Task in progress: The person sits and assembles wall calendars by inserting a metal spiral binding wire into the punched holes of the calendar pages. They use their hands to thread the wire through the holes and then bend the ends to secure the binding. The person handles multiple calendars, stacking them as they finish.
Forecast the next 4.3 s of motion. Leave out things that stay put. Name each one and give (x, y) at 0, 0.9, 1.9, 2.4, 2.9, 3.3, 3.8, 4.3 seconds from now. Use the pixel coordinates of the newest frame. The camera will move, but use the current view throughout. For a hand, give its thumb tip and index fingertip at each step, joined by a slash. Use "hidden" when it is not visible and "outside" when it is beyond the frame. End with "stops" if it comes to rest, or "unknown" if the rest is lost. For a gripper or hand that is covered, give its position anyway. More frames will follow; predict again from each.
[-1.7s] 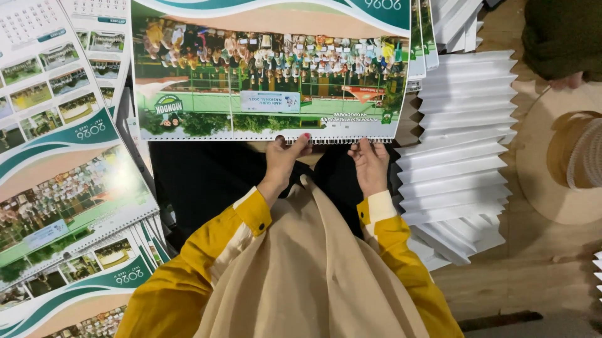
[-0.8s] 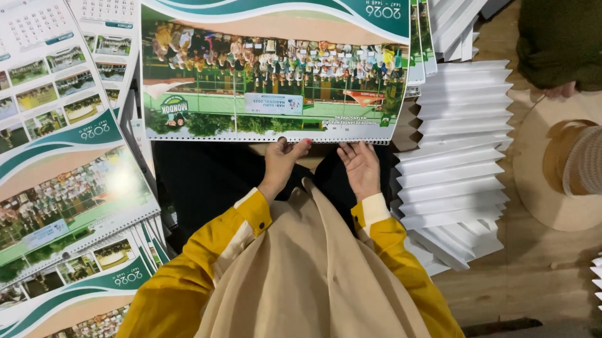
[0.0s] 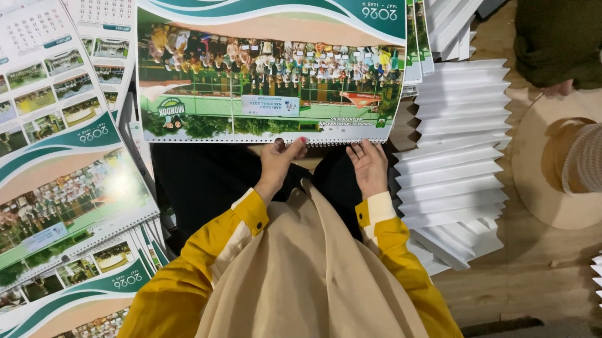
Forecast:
green 2026 wall calendar: (271, 69) (283, 71) (304, 58) stops
white spiral binding wire: (346, 144) (378, 132) (381, 128) stops
white spiral binding wire: hidden hidden hidden (308, 137) (268, 165) (336, 170) (310, 160) (291, 157)
left hand: (305, 137)/(298, 144) (334, 128)/(320, 138) (323, 165)/(328, 163) (306, 149)/(306, 129) (261, 161)/(259, 150) (287, 177)/(289, 189) (286, 165)/(293, 167) (271, 162)/(272, 158)
right hand: (365, 140)/(367, 140) (436, 204)/(440, 209) (440, 213)/(428, 201) (341, 151)/(340, 140) (292, 168)/(290, 162) (314, 161)/(299, 150) (301, 166)/(285, 148) (309, 156)/(291, 147)

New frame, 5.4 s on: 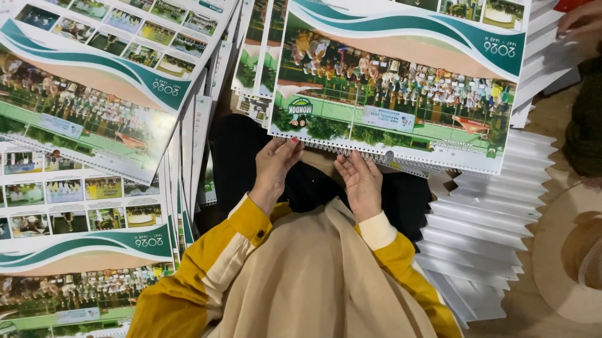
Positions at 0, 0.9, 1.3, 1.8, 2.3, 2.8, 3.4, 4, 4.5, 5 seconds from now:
green 2026 wall calendar: (397, 80) (398, 81) (397, 81) (396, 81) (382, 77) (380, 75) (398, 80) (405, 80) (404, 81) (386, 82)
white spiral binding wire: (325, 147) (327, 147) (326, 147) (326, 147) (319, 148) (317, 148) (327, 147) (327, 147) (327, 147) (304, 145)
left hand: (296, 141)/(294, 140) (293, 138)/(291, 141) (293, 139)/(290, 141) (293, 138)/(291, 139) (306, 159)/(315, 164) (262, 224)/(271, 225) (297, 136)/(294, 137) (304, 134)/(297, 145) (287, 132)/(285, 136) (354, 148)/(349, 158)
right hand: (355, 152)/(356, 159) (359, 150)/(356, 159) (359, 152)/(357, 162) (360, 152)/(355, 159) (358, 148)/(352, 157) (355, 148)/(351, 159) (359, 149)/(358, 159) (364, 147)/(362, 156) (368, 149)/(372, 162) (366, 164)/(368, 165)

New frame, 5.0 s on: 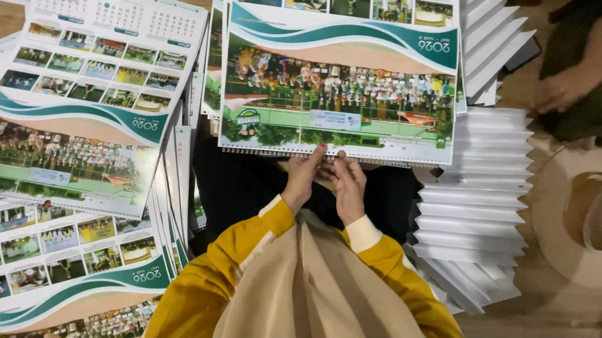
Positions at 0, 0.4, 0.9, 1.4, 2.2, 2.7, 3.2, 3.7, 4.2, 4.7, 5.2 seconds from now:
green 2026 wall calendar: (339, 82) (287, 80) (144, 102) (100, 126) (119, 123) stops
white spiral binding wire: (398, 161) (330, 177) (152, 218) hidden hidden hidden hidden hidden hidden hidden hidden
white spiral binding wire: (277, 153) (211, 136) (49, 173) hidden hidden hidden hidden hidden hidden hidden hidden
green 2026 wall calendar with loose pages: hidden (351, 83) (351, 83) (351, 83) (364, 97) (363, 93) (358, 89) (354, 85) (350, 84) (347, 82) (344, 80)
left hand: (324, 148)/(322, 158) (272, 136)/(268, 148) (108, 168)/(95, 161) (88, 180)/(74, 194) (365, 129)/(378, 106) (371, 140)/(382, 112) (380, 137)/(384, 111) (374, 137)/(380, 119) stops
right hand: (337, 160)/(339, 162) (389, 165)/(397, 148) (356, 149)/(356, 135) (417, 149)/(419, 137) (407, 142)/(433, 146) (405, 140)/(431, 145) (412, 135)/(431, 147) (405, 141)/(425, 143) (405, 143)/(424, 145) (414, 142)/(428, 147) (410, 142)/(425, 148)

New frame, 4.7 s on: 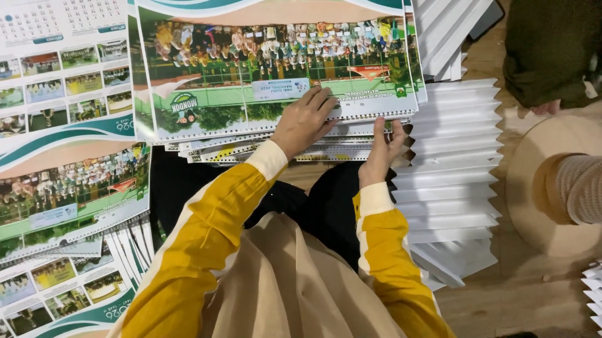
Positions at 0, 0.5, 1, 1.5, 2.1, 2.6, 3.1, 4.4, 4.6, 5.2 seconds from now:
green 2026 wall calendar with loose pages: (277, 60) (273, 58) (274, 57) (274, 57) (273, 57) (276, 61) (282, 64) (265, 60) (264, 65) (277, 62)
left hand: (334, 120)/(335, 99) (335, 118)/(335, 98) (336, 117)/(334, 98) (334, 117)/(335, 98) (331, 118)/(340, 96) (326, 115)/(331, 106) (328, 109)/(327, 104) (324, 104)/(336, 88) (304, 88)/(322, 65) (327, 119)/(334, 107)
right hand: (378, 117)/(395, 120) (375, 118)/(392, 121) (375, 118)/(391, 121) (376, 117)/(393, 120) (376, 116)/(394, 120) (376, 116)/(393, 121) (382, 120)/(391, 120) (398, 115)/(421, 105) (410, 110)/(431, 99) (388, 115)/(399, 106)

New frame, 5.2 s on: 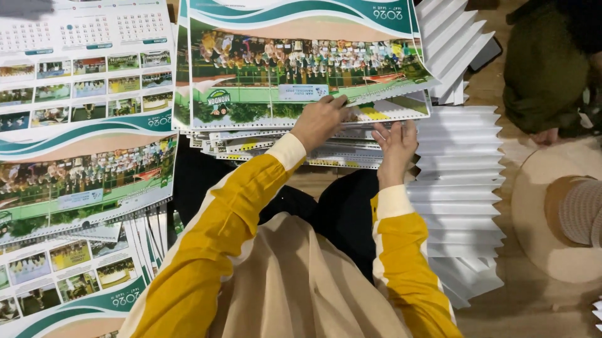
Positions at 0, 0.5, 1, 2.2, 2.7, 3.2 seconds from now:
left hand: (341, 125)/(348, 114) (340, 129)/(345, 114) (341, 126)/(341, 112) (328, 81)/(345, 65) (338, 120)/(346, 109) (328, 93)/(349, 81)
right hand: (396, 126)/(406, 119) (381, 125)/(377, 123) (374, 119)/(372, 118) (365, 122)/(362, 123) (368, 117)/(365, 122) (424, 130)/(426, 121)

